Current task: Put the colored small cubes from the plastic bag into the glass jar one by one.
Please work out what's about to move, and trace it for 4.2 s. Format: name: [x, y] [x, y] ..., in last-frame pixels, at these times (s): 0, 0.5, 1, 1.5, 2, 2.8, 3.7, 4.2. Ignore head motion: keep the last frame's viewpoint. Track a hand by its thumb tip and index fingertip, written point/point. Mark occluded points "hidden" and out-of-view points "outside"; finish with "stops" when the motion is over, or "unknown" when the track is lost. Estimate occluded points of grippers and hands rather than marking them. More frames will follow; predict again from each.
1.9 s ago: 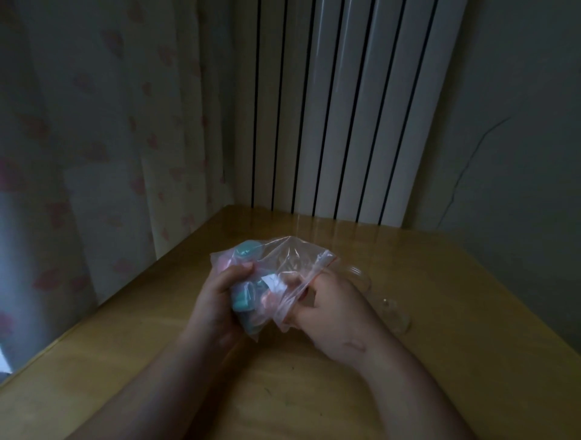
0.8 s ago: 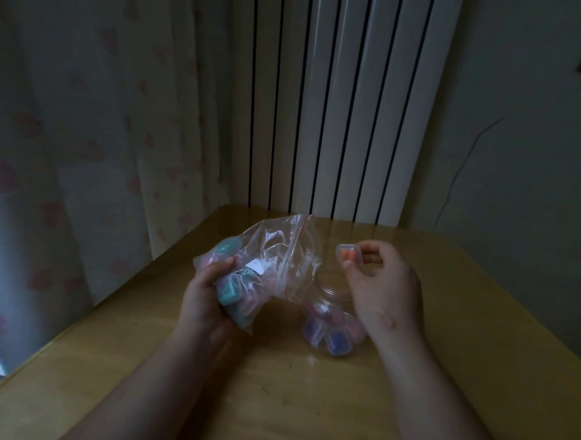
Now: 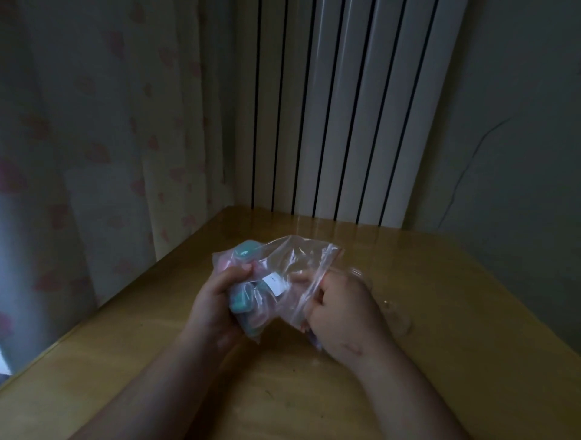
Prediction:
clear plastic zip bag: [277, 277] [278, 281] [265, 269] [267, 268] [273, 274] [271, 268] [271, 268] [281, 286]
teal cube: hidden hidden [281, 280] [280, 282] [290, 287] [332, 259] hidden hidden
teal cube: [247, 250] [248, 249] [230, 248] [231, 247] [242, 248] [236, 249] [238, 249] [264, 255]
teal cube: [241, 298] [240, 299] [231, 291] [230, 291] [237, 296] [237, 292] [238, 293] [254, 309]
pink cube: [225, 262] [225, 261] [210, 263] [212, 262] [222, 261] [215, 264] [217, 263] [237, 269]
left hand: [261, 273]/[267, 252] [258, 273]/[266, 251] [244, 264]/[251, 251] [244, 265]/[255, 252] [255, 268]/[267, 251] [250, 267]/[256, 251] [252, 267]/[257, 252] [274, 285]/[274, 253]
right hand: [298, 287]/[290, 278] [273, 300]/[286, 269] [344, 255]/[352, 240] [344, 267]/[347, 273] [305, 279]/[311, 297] [329, 261]/[340, 243] [333, 267]/[327, 257] [298, 278]/[286, 280]

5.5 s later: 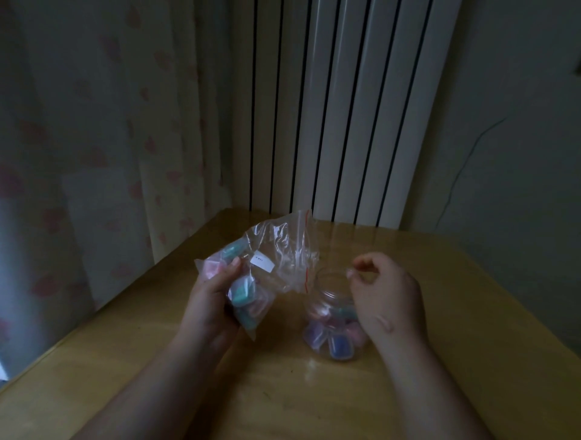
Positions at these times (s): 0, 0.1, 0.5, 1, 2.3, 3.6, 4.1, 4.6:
clear plastic zip bag: [263, 263] [264, 263] [276, 282] [279, 293] [267, 267] [285, 289] [288, 286] [281, 277]
teal cube: [233, 249] [235, 250] [259, 258] [278, 277] hidden hidden hidden hidden
teal cube: [241, 290] [242, 291] [256, 305] [254, 320] [238, 294] [272, 287] [273, 279] [303, 270]
pink cube: [212, 269] [214, 268] [225, 269] [239, 270] hidden [250, 257] [248, 254] [239, 252]
left hand: [248, 263]/[260, 252] [247, 264]/[255, 252] [253, 252]/[273, 259] [274, 282]/[276, 261] [230, 251]/[254, 253] [269, 266]/[273, 252] [276, 277]/[279, 252] [267, 275]/[260, 246]
right hand: [350, 267]/[350, 259] [346, 265]/[342, 260] [306, 274]/[287, 267] [280, 289]/[280, 267] [336, 265]/[330, 256] [293, 313]/[285, 289] [294, 290]/[280, 271] [297, 277]/[298, 255]

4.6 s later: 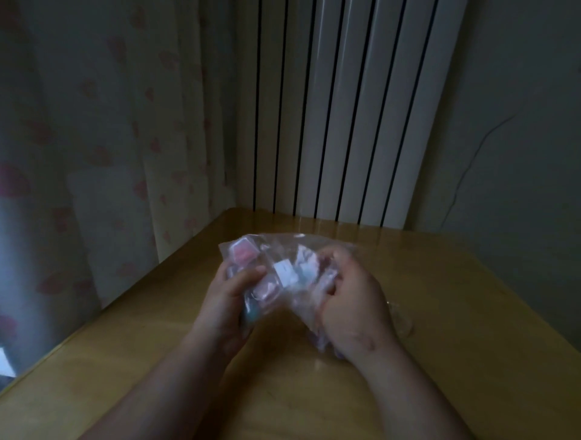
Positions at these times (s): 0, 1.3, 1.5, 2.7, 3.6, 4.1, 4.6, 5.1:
clear plastic zip bag: [286, 277] [289, 272] [297, 282] [269, 252] [295, 274] [302, 287] [290, 272] [274, 253]
pale pink cube: hidden hidden hidden hidden hidden hidden [315, 273] [356, 261]
pink cube: [243, 251] [248, 253] [263, 261] [219, 254] [257, 254] [269, 261] [249, 255] [218, 257]
teal cube: [251, 313] [252, 314] [259, 321] [240, 302] [277, 309] [274, 318] [262, 307] [243, 294]
left hand: [272, 274]/[265, 246] [272, 271]/[279, 258] [283, 285]/[293, 269] [240, 261]/[244, 248] [278, 294]/[285, 260] [281, 297]/[291, 264] [269, 285]/[274, 253] [246, 273]/[243, 257]
right hand: [302, 277]/[303, 254] [310, 271]/[302, 261] [300, 284]/[300, 277] [349, 255]/[363, 244] [296, 285]/[302, 280] [325, 267]/[322, 264] [317, 276]/[317, 264] [352, 254]/[367, 252]

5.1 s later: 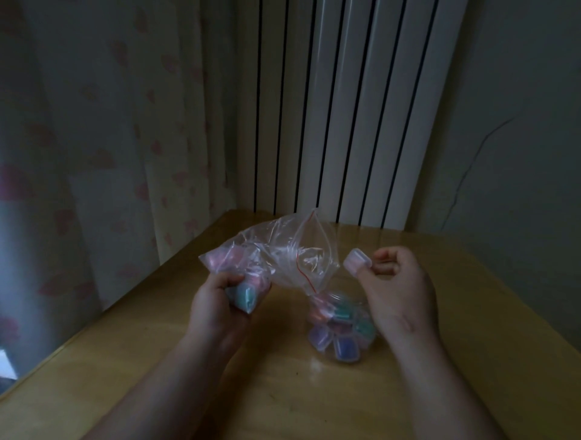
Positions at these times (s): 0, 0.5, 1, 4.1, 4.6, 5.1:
clear plastic zip bag: [275, 255] [281, 267] [296, 277] [298, 295] [305, 293] [302, 289]
pale pink cube: [357, 263] [339, 335] stops
pink cube: [219, 259] [227, 261] [251, 261] hidden hidden hidden
teal cube: [244, 297] [249, 301] [262, 316] [263, 322] stops
left hand: [247, 276]/[244, 260] [252, 270]/[255, 258] [271, 272]/[284, 261] [266, 266]/[282, 270] [264, 262]/[282, 266] [274, 277]/[281, 263]
right hand: [352, 257]/[368, 254] [348, 265]/[347, 260] [304, 290]/[302, 269] unknown

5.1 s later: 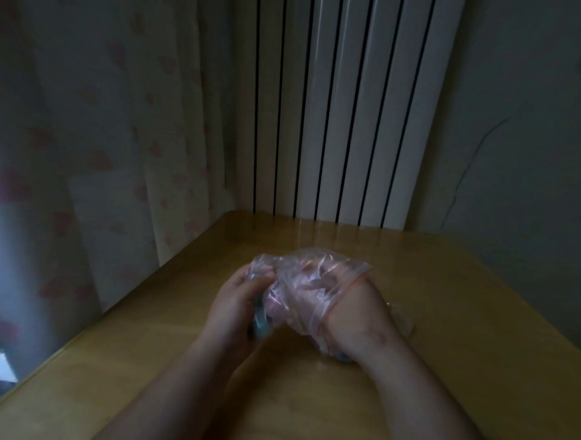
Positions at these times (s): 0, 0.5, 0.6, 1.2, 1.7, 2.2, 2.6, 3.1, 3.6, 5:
clear plastic zip bag: [301, 289] [272, 255] [274, 256] [286, 265] [297, 270] [303, 281] [279, 272] [266, 252] [276, 258] [277, 259]
teal cube: hidden hidden hidden hidden hidden [289, 271] [303, 276] [353, 253] [342, 291] [342, 291]
pink cube: [276, 307] [244, 284] [245, 284] [263, 291] [280, 282] [282, 290] [264, 287] [248, 274] [255, 277] [322, 264]
teal cube: [261, 322] [236, 307] [238, 308] [253, 311] [261, 302] [264, 305] [249, 305] [237, 293] [241, 296] [248, 293]
left hand: [273, 277]/[280, 263] [229, 263]/[244, 260] [229, 263]/[244, 258] [238, 274]/[262, 261] [260, 267]/[270, 258] [272, 273]/[282, 263] [248, 273]/[256, 264] [228, 268]/[232, 262] [238, 268]/[245, 263] [249, 270]/[253, 264]
right hand: [310, 282]/[303, 263] [346, 258]/[351, 245] [346, 252]/[359, 248] [321, 271]/[310, 263] [296, 280]/[291, 264] [290, 299]/[287, 274] [313, 274]/[305, 254] [363, 254]/[371, 239] [344, 264]/[339, 256] [320, 272]/[326, 275]

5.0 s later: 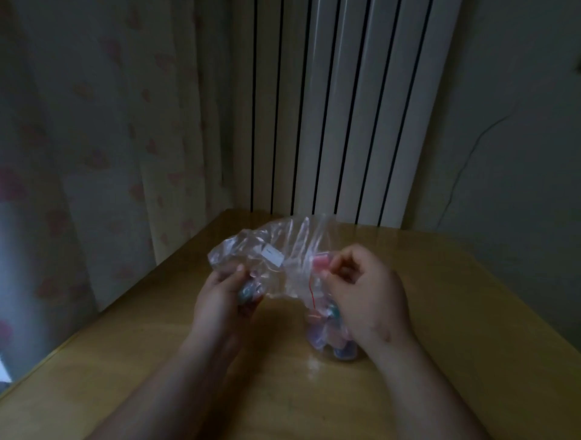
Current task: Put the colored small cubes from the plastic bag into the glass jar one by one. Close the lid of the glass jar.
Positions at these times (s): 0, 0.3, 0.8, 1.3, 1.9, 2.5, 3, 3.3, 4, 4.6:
clear plastic zip bag: [275, 258] [261, 247] [280, 248] [291, 251] [293, 265] [257, 249] [264, 247] [277, 254] [269, 293] [269, 293]
pink cube: [321, 263] [360, 254] hidden hidden hidden hidden hidden hidden hidden hidden
teal cube: [247, 292] [234, 287] [252, 283] [285, 280] [315, 271] [346, 262] [326, 318] stops
left hand: [247, 268]/[251, 262] [222, 263]/[234, 262] [243, 276]/[254, 252] [285, 286]/[280, 248] [277, 284]/[275, 265] [241, 275]/[230, 257] [248, 271]/[239, 252] [250, 280]/[253, 256] [251, 281]/[190, 269] [332, 307]/[310, 250]
right hand: [319, 270]/[326, 274] [353, 253]/[369, 250] [340, 259]/[328, 245] [310, 266]/[305, 243] [298, 280]/[284, 279] [346, 262]/[350, 248] [297, 278]/[312, 250] [330, 262]/[331, 268] [388, 296]/[382, 279] [392, 308]/[386, 298]

